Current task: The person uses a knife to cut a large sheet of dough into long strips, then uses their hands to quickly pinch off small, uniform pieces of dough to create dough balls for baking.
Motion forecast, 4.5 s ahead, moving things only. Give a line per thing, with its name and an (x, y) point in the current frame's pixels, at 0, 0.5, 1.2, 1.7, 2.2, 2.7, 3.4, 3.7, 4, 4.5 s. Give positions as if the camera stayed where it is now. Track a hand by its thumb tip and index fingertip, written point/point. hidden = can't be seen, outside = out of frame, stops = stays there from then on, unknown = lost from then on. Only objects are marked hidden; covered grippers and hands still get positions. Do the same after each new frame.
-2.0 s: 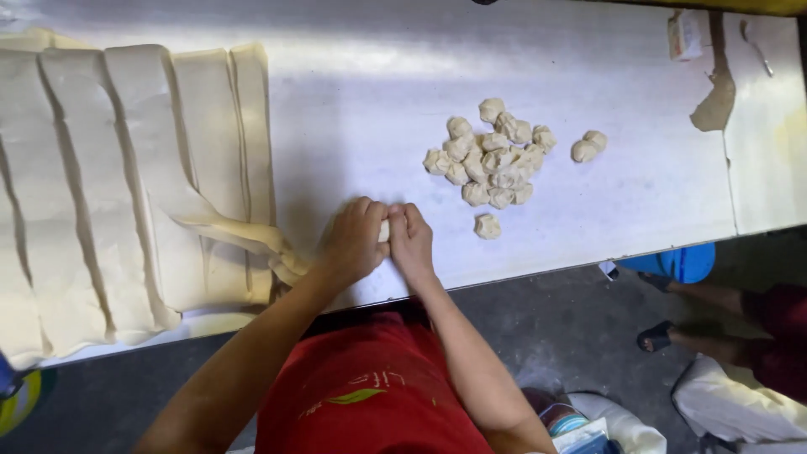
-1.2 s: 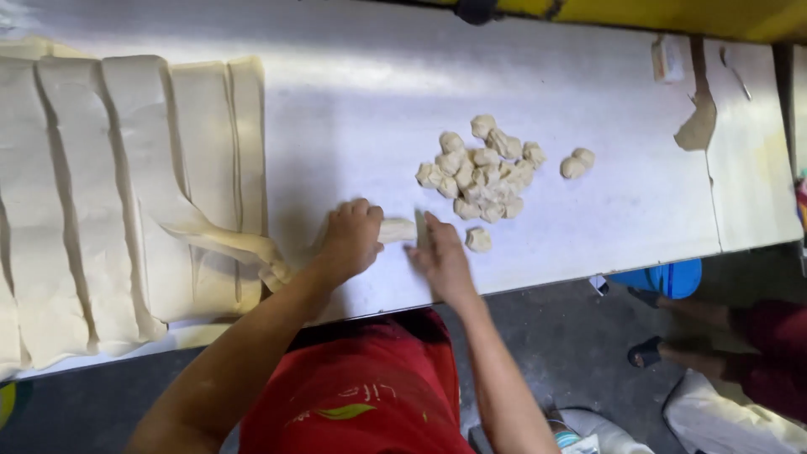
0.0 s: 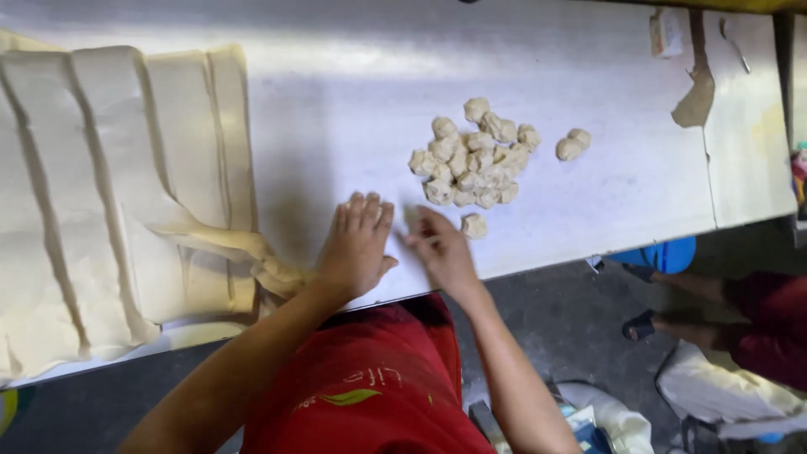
long dough strip: (136, 189) (136, 189) (136, 189) (136, 189) (136, 189) (136, 189) (168, 202) (161, 210) (167, 203) (168, 207)
short dough roll: (366, 221) (385, 227) (387, 187) (454, 206) hidden hidden hidden hidden hidden hidden
small dough ball: hidden hidden hidden (480, 237) (482, 219) (421, 274) (337, 270) (375, 260) hidden hidden
left hand: (393, 259)/(389, 205) (380, 241)/(384, 206) (398, 184)/(391, 187) (458, 215)/(459, 189) (494, 207)/(488, 215) (369, 252)/(368, 236) (300, 297)/(296, 268) (302, 287)/(293, 264) (229, 204)/(219, 185) (141, 91)/(123, 58)
right hand: (403, 242)/(416, 209) (406, 205)/(398, 215) (414, 212)/(404, 220) (471, 234)/(482, 221) (475, 235)/(474, 200) (400, 278)/(404, 271) (342, 262)/(324, 246) (377, 226)/(372, 239) (392, 213)/(402, 179) (263, 325)/(245, 258)

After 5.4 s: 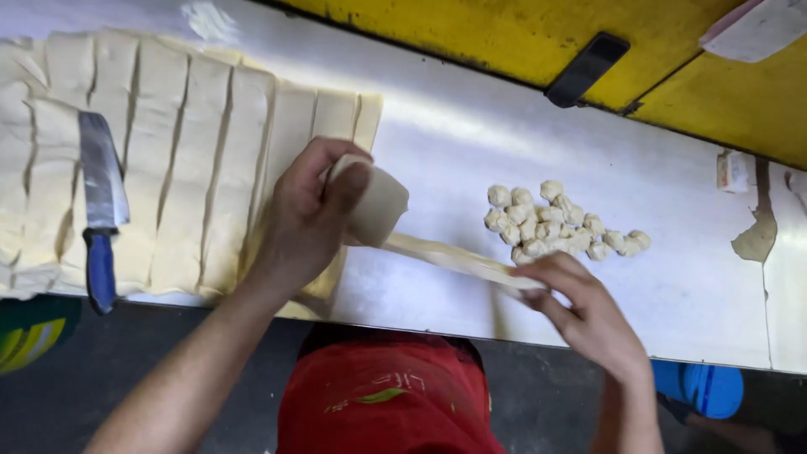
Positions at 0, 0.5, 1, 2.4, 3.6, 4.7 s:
long dough strip: (410, 245) (421, 264) (428, 271) (434, 266) (402, 269) (368, 268)
left hand: (360, 170)/(362, 163) (328, 192)/(334, 191) (400, 252)/(398, 231) (454, 311)/(471, 269) (446, 289)/(445, 266) (457, 280)/(464, 251)
right hand: (524, 289)/(506, 272) (373, 274)/(386, 222) (445, 291)/(444, 262) (472, 310)/(491, 265) (492, 309)/(509, 289) (458, 284)/(466, 258)

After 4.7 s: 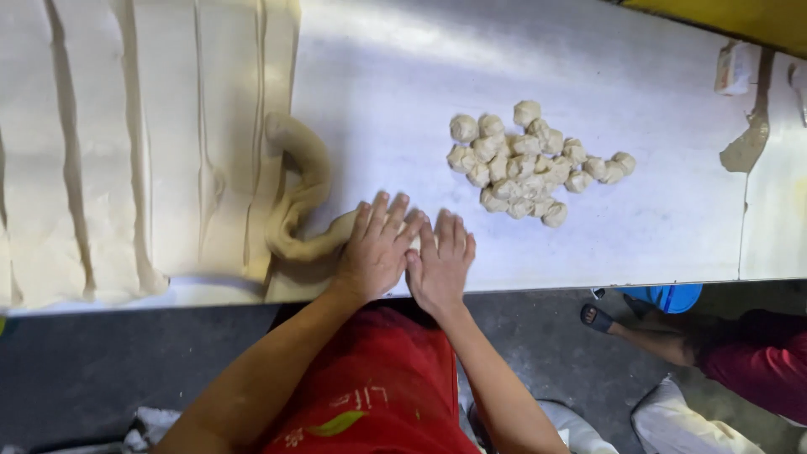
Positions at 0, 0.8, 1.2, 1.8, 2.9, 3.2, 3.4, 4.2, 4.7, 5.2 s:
long dough strip: (309, 242) (329, 231) (325, 233) (306, 238) (303, 237) (296, 228) (292, 227) (294, 222) (300, 207) (302, 204)
left hand: (414, 247)/(419, 213) (439, 266)/(439, 245) (427, 268)/(437, 241) (464, 242)/(450, 201) (410, 240)/(412, 203) (399, 246)/(403, 217) (410, 228)/(411, 222) (404, 226)/(402, 220) (366, 243)/(366, 223) (388, 217)/(377, 224)
right hand: (416, 251)/(424, 218) (460, 273)/(472, 250) (452, 233)/(441, 243) (420, 356)/(424, 345) (490, 206)/(497, 188) (412, 205)/(404, 217) (430, 214)/(421, 225) (412, 210)/(412, 225) (385, 207)/(380, 210) (365, 354)/(359, 366)

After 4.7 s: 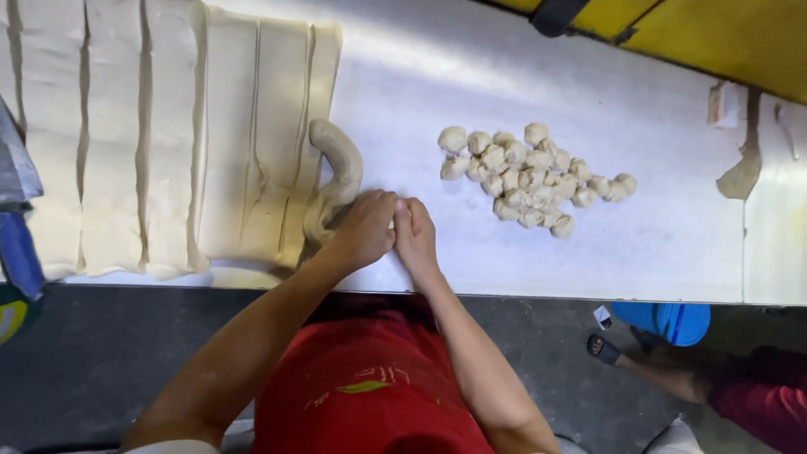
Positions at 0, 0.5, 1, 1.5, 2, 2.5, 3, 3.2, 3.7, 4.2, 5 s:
long dough strip: (334, 195) (335, 193) (339, 185) (381, 207) (391, 218) (383, 212) (383, 211) (386, 214) (411, 240) (419, 238) (404, 249)
small dough ball: hidden hidden hidden hidden hidden hidden (503, 276) (488, 214) stops
left hand: (391, 233)/(391, 215) (413, 210)/(400, 218) (341, 210)/(338, 153) (390, 236)/(388, 200) (461, 270)/(467, 251) (458, 276)/(468, 258) (470, 304)/(469, 260) (380, 248)/(401, 198) (409, 263)/(402, 228) (423, 221)/(418, 192) (464, 277)/(472, 258)
right hand: (411, 200)/(405, 205) (390, 324)/(383, 335) (335, 255)/(342, 220) (436, 280)/(457, 242) (486, 270)/(490, 259) (482, 248)/(473, 256) (499, 281)/(505, 270) (444, 271)/(461, 240) (451, 274)/(464, 249) (409, 256)/(424, 222) (492, 257)/(482, 254)

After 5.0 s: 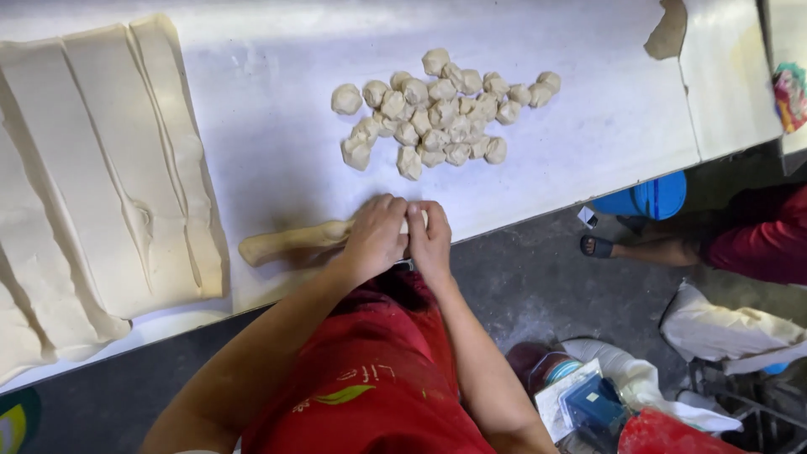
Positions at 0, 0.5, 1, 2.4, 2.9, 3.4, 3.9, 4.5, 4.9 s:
long dough strip: (328, 235) (319, 235) (317, 235) (293, 240) (293, 244) (288, 247) (291, 223) (277, 213) (303, 212)
left hand: (403, 238)/(403, 216) (408, 210)/(409, 213) (377, 241)/(372, 206) (354, 244)/(353, 208) (360, 243)/(353, 191) (350, 228)/(345, 215) (315, 240)/(302, 213) (317, 189)/(314, 195) (315, 231)/(302, 207)
right hand: (417, 209)/(410, 209) (402, 304)/(406, 311) (397, 233)/(402, 202) (353, 206)/(351, 215) (356, 251)/(370, 212) (340, 195)/(344, 213) (358, 182)/(356, 177) (355, 237)/(362, 238) (377, 179)/(373, 169)

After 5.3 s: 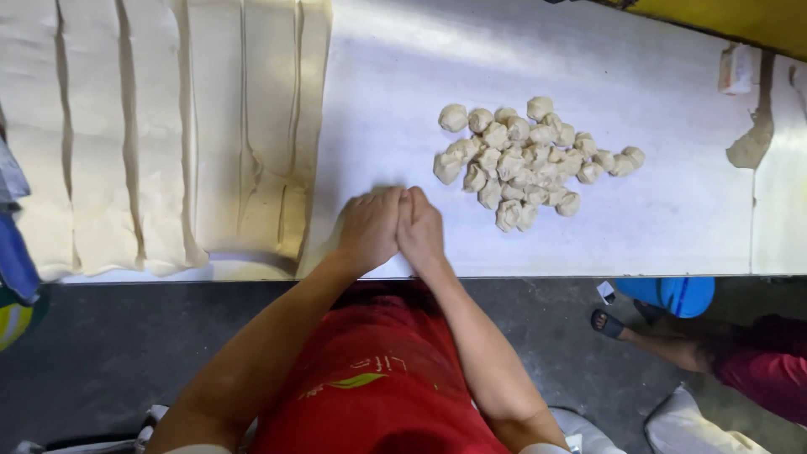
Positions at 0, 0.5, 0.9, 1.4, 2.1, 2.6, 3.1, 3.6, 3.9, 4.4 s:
long dough strip: (378, 221) (403, 153) (378, 199) (417, 224) hidden hidden hidden hidden hidden hidden
small dough ball: hidden hidden hidden hidden (448, 230) (443, 229) (445, 229) (460, 240) (479, 242) (535, 220)
small dough ball: hidden hidden hidden (440, 217) (461, 197) stops
left hand: (404, 228)/(403, 202) (430, 161)/(412, 152) (372, 221)/(378, 186) (419, 240)/(429, 206) (431, 253)/(462, 201) (437, 235)/(434, 206) (449, 233)/(448, 217) (422, 217)/(431, 256) (461, 245)/(460, 270) (495, 256)/(478, 265)
right hand: (407, 194)/(403, 209) (411, 307)/(393, 306) (399, 228)/(412, 206) (438, 198)/(430, 210) (445, 222)/(450, 207) (450, 204)/(441, 219) (461, 203)/(447, 209) (446, 232)/(445, 230) (469, 223)/(466, 234) (526, 234)/(542, 219)

